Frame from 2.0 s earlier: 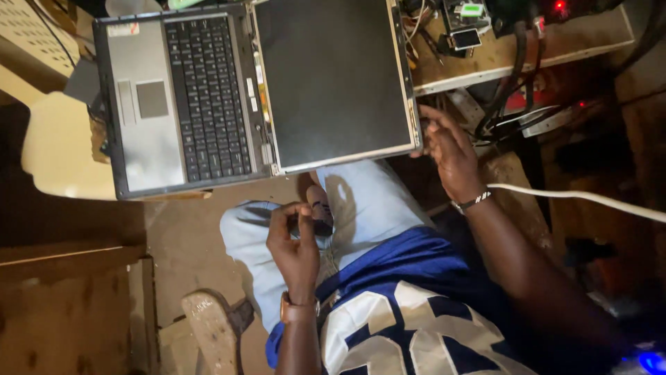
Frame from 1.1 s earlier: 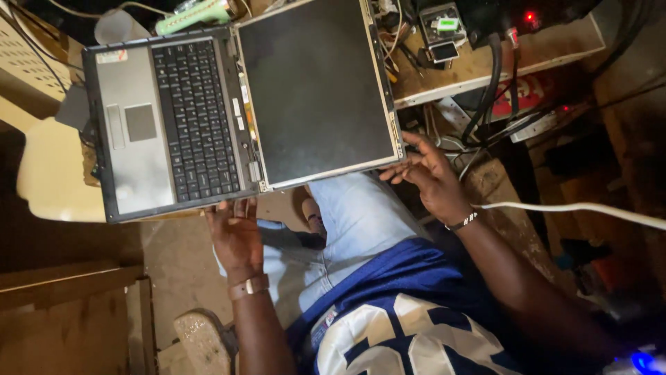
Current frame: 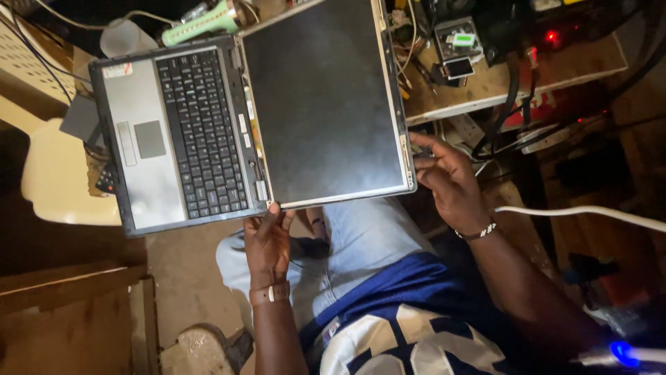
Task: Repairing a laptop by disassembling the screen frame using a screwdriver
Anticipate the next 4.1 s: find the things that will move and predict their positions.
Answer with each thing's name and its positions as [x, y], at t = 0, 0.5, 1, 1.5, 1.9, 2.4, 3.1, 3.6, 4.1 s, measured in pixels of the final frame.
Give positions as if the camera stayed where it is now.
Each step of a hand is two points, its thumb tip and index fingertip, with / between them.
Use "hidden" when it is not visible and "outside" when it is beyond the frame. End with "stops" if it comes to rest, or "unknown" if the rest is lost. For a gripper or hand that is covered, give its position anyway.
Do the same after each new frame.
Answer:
open silver and black laptop: [248, 121] [248, 126] [251, 132] [253, 139] [245, 136] [239, 134] [242, 135] [253, 134] [256, 135]
left hand: [274, 208]/[260, 198] [275, 210]/[258, 199] [274, 217]/[258, 207] [277, 222]/[262, 211] [252, 220]/[244, 213] [238, 213]/[233, 204] [253, 214]/[247, 206] [270, 212]/[267, 217] [280, 211]/[276, 225]
right hand: [416, 173]/[406, 132] [412, 162]/[405, 129] [419, 185]/[414, 144] [418, 181]/[416, 129] [425, 162]/[415, 130] [432, 130]/[414, 101] [428, 134]/[413, 108] [430, 141]/[419, 118] [435, 134]/[424, 111]

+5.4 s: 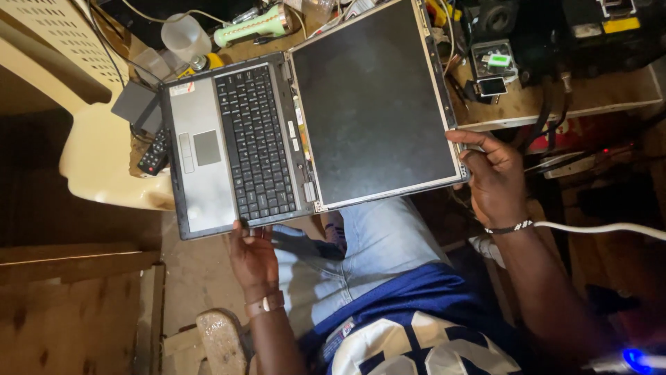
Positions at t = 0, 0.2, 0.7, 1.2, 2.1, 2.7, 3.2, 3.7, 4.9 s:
open silver and black laptop: [299, 133] [301, 135] [305, 136] [299, 124] [303, 119] [303, 117] [303, 118] [300, 118] [282, 166]
left hand: [236, 225]/[241, 230] [242, 225]/[245, 224] [263, 228]/[248, 225] [242, 210]/[226, 206] [235, 203]/[222, 200] [234, 203]/[222, 209] [238, 203]/[224, 210] [239, 202]/[226, 209] [251, 264]/[251, 269]
right hand: [465, 153]/[456, 135] [465, 154]/[456, 134] [472, 145]/[464, 127] [478, 117]/[468, 104] [483, 109]/[473, 85] [455, 119]/[470, 70] [435, 124]/[474, 76] [428, 127]/[467, 80] [413, 207]/[413, 205]

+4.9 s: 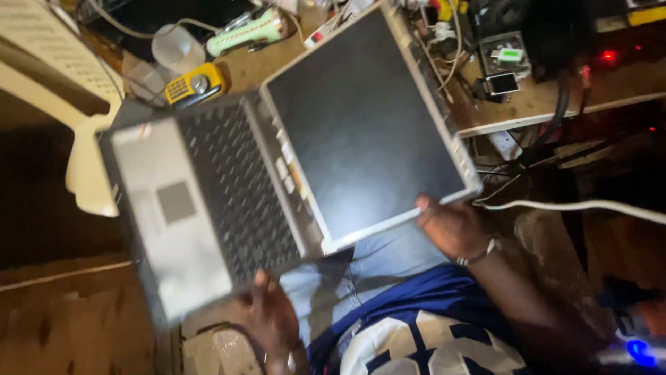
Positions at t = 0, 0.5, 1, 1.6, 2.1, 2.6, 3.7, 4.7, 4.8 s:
open silver and black laptop: [287, 175] [296, 252] [299, 250] [305, 252] [305, 252] [295, 253] [295, 261] [293, 151] [293, 151]
green-handled screwdriver: hidden [296, 106] [296, 106] [284, 112] [336, 53] [457, 152] [476, 205] [487, 126] [489, 130]
purple-handled screwdriver: hidden [355, 58] [355, 58] [355, 58] [393, 56] [370, 59] [370, 59] hidden hidden
right hand: [424, 210]/[424, 208] [429, 287]/[413, 259] [450, 268]/[445, 225] [295, 135]/[280, 109] [345, 63]/[330, 40] [426, 161]/[438, 140] [439, 219]/[439, 195] [475, 106]/[465, 100] [480, 108]/[468, 105]

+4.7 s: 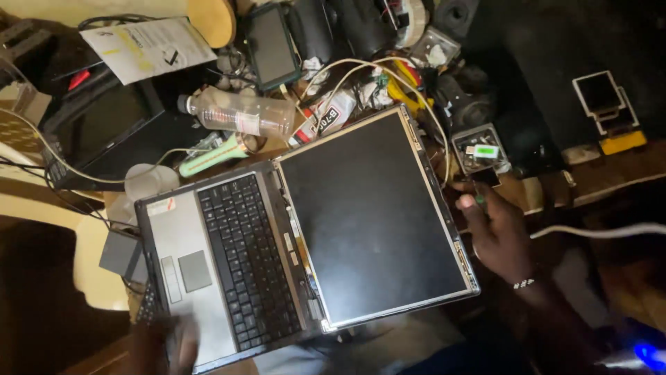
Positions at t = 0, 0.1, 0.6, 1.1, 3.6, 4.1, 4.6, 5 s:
open silver and black laptop: [297, 248] [297, 248] [297, 248] [297, 248] [297, 248] [298, 247] [284, 259] [287, 254]
green-handled screwdriver: [479, 198] [482, 201] [501, 215] [501, 219] [487, 199] hidden hidden hidden
left hand: [201, 298]/[188, 275] [225, 200]/[209, 184] [299, 36]/[249, 44] [299, 27]/[253, 38] unknown
right hand: [465, 198]/[454, 186] [471, 200]/[458, 189] [486, 204]/[470, 198] [481, 205]/[470, 204] [467, 200]/[457, 200] [480, 197]/[468, 188] [479, 190]/[468, 184] [477, 193]/[463, 184]

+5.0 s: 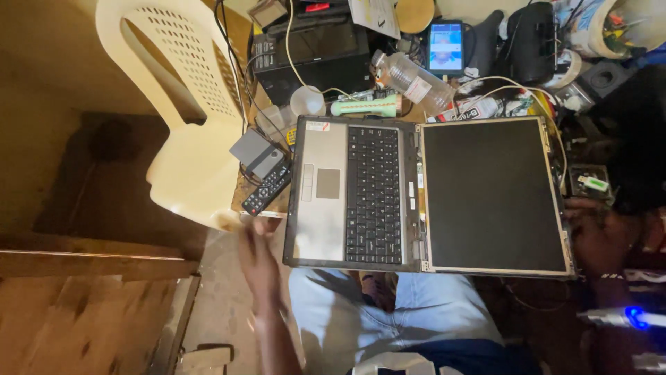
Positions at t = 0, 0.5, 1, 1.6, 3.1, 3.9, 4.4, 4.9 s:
green-handled screwdriver: hidden hidden hidden hidden [625, 331] outside [529, 372] [541, 361]
translucent white plastic cup: [307, 103] [308, 101] [286, 94] [293, 154] [464, 339] stops
left hand: [262, 224]/[269, 220] [338, 109]/[293, 103] [305, 98]/[271, 91] [322, 169]/[274, 139] outside/[436, 305] stops
right hand: [580, 217]/[569, 206] [572, 217]/[565, 210] [576, 230]/[563, 214] [602, 225]/[589, 211] outside/[651, 331] outside outside/[502, 366] outside/[521, 357]

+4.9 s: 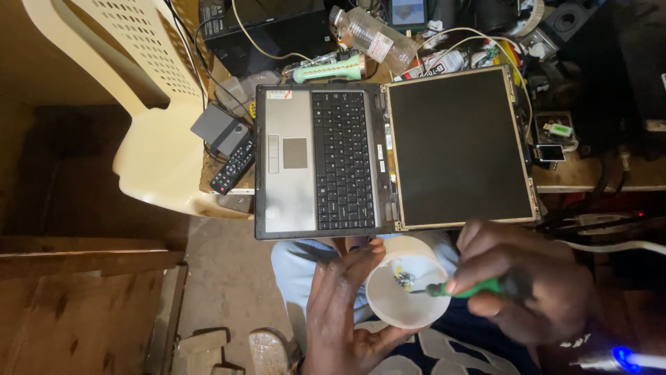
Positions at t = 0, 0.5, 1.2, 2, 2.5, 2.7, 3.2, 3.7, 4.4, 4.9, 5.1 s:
green-handled screwdriver: [466, 289] [493, 238] [541, 222] [528, 196] [522, 270] [530, 296] outside outside outside outside [520, 367]
translucent white plastic cup: [408, 284] [408, 276] [205, 117] [229, 106] stops
tiny metal screw: hidden [421, 292] [455, 270] [450, 222] [445, 294] [446, 318] [466, 344] [496, 374] hidden hidden hidden
left hand: [423, 321]/[379, 253] [425, 312]/[379, 242] [225, 127]/[188, 114] [239, 107]/[191, 89] [433, 308]/[443, 272] [443, 335]/[450, 304] [452, 335]/[459, 326] [467, 350]/[475, 343] [459, 332]/[464, 330] [453, 323]/[456, 318] [459, 316]/[458, 314]
right hand: [478, 306]/[451, 288] [531, 219]/[495, 227] [594, 199]/[541, 208] [569, 186]/[537, 188] [569, 259]/[528, 253] [579, 292]/[530, 280] outside/[596, 369] outside outside outside outside/[515, 357]

